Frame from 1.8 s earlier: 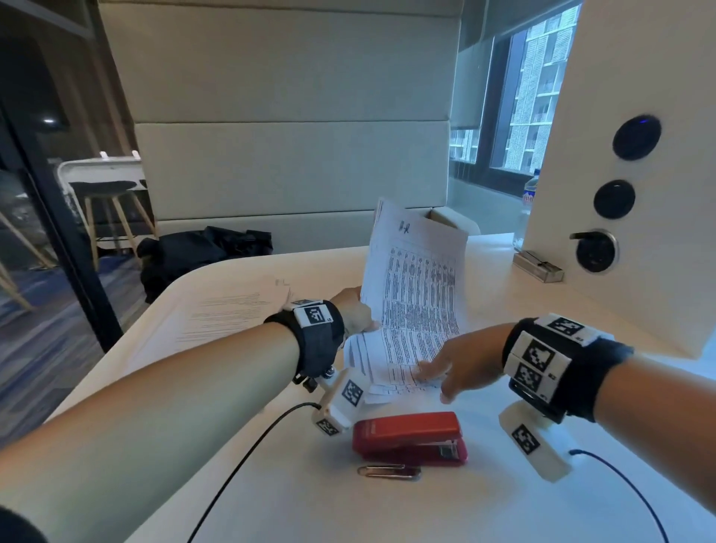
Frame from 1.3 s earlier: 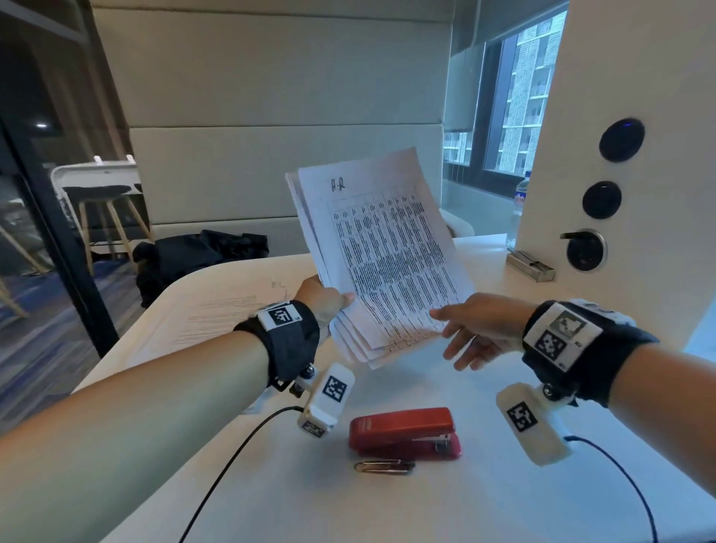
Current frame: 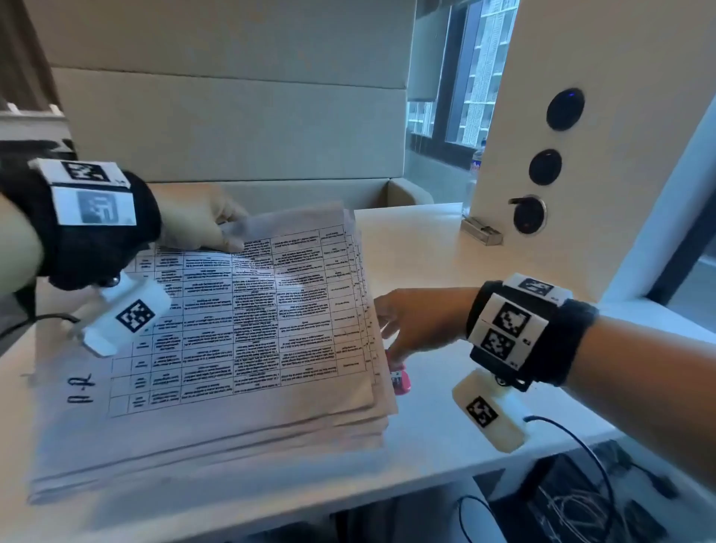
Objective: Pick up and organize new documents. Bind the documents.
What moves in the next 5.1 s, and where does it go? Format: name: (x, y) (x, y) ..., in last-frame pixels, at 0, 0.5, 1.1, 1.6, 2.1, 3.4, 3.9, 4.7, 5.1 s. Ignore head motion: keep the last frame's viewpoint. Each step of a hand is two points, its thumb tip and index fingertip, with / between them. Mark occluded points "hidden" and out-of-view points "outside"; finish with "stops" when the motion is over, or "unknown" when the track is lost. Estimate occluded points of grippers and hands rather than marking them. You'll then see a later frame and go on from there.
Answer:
red stapler: (399, 381) (439, 355) (418, 340) (397, 364) (393, 364) (376, 372) (368, 384) (401, 369) (397, 359)
right hand: (387, 361)/(350, 340) (451, 347)/(438, 346) (421, 345)/(429, 342) (397, 380)/(392, 361) (400, 372)/(386, 359) (387, 390)/(362, 365) (371, 396)/(341, 373) (360, 394)/(364, 376) (369, 386)/(389, 366)

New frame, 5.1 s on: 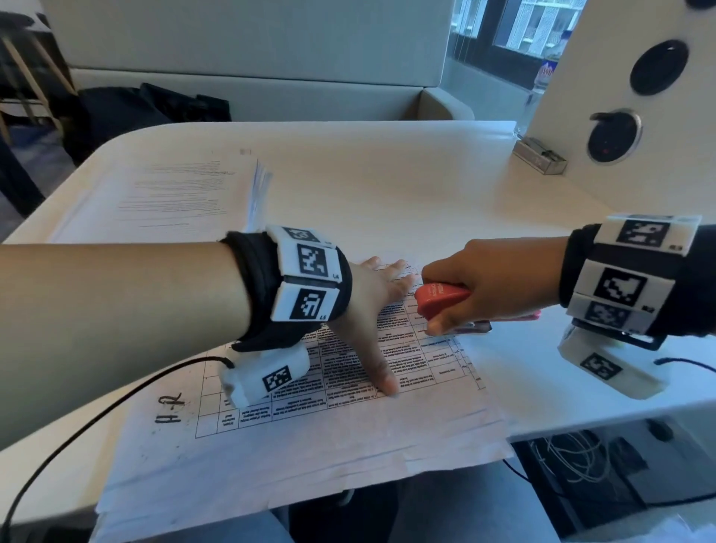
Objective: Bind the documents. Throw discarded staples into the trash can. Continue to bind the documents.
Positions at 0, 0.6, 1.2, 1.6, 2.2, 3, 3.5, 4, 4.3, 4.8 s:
red stapler: (459, 302) (451, 318) (451, 318) (451, 318) hidden hidden hidden hidden hidden hidden
left hand: (398, 388)/(413, 268) (407, 383)/(412, 331) (421, 332)/(415, 339) (383, 312)/(369, 320) unknown
right hand: (420, 331)/(442, 308) (441, 390)/(404, 310) (440, 387)/(408, 322) (446, 390)/(405, 308) unknown

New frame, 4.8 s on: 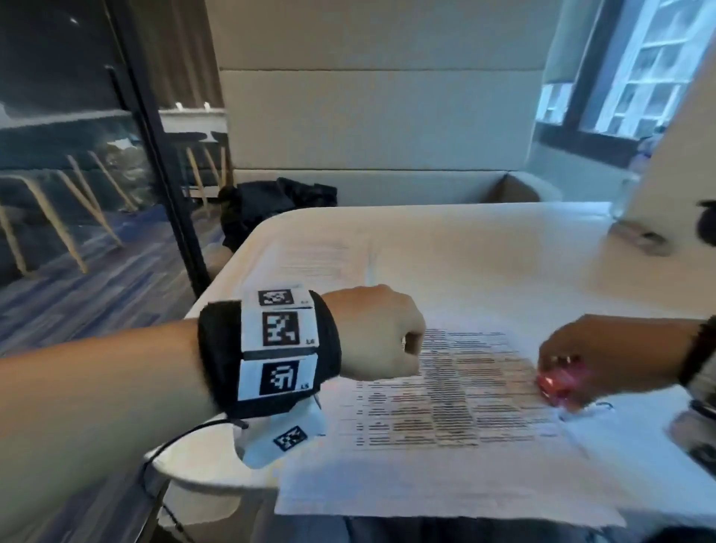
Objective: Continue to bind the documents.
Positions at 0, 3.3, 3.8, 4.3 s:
red stapler: hidden (519, 353) (568, 360) (566, 358)

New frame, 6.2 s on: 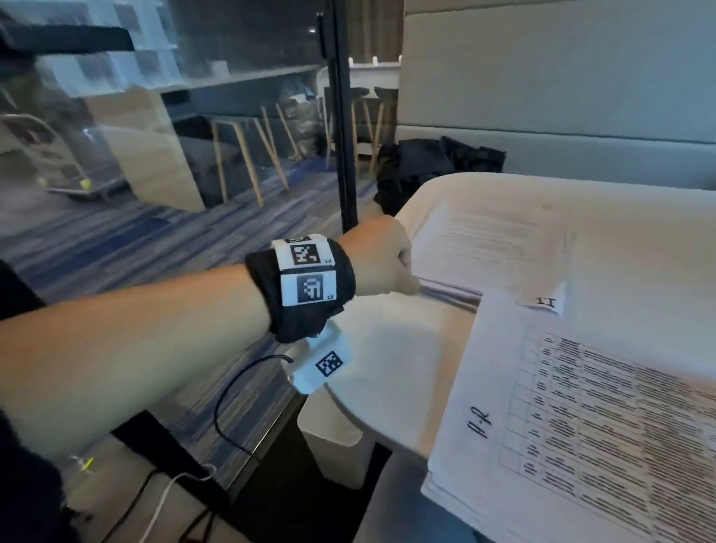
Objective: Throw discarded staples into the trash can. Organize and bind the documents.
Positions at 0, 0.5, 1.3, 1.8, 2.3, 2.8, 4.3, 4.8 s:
stack of printed table sheets marked H-R: (587, 431) (587, 431) (587, 431) (587, 431) (587, 431) (587, 431) outside outside

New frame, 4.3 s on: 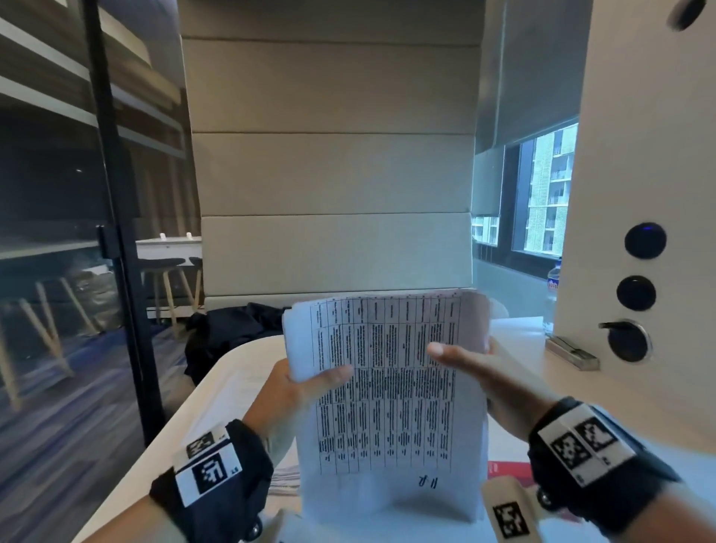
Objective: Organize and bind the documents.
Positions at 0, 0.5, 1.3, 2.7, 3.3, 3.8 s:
stack of printed table sheets marked H-R: (388, 403) (386, 408) (376, 390) (459, 464) (280, 349) (265, 412)
red stapler: (520, 479) (520, 479) (520, 479) (423, 273) (498, 467) (460, 511)
left hand: (359, 368)/(354, 346) (339, 361)/(344, 344) (341, 362)/(340, 364) (399, 372)/(403, 408) (243, 305)/(227, 311) (244, 365)/(224, 368)
right hand: (430, 359)/(426, 333) (424, 336)/(422, 339) (460, 484)/(451, 434) (430, 225)/(414, 247) (467, 456)/(474, 453) (444, 515)/(444, 498)

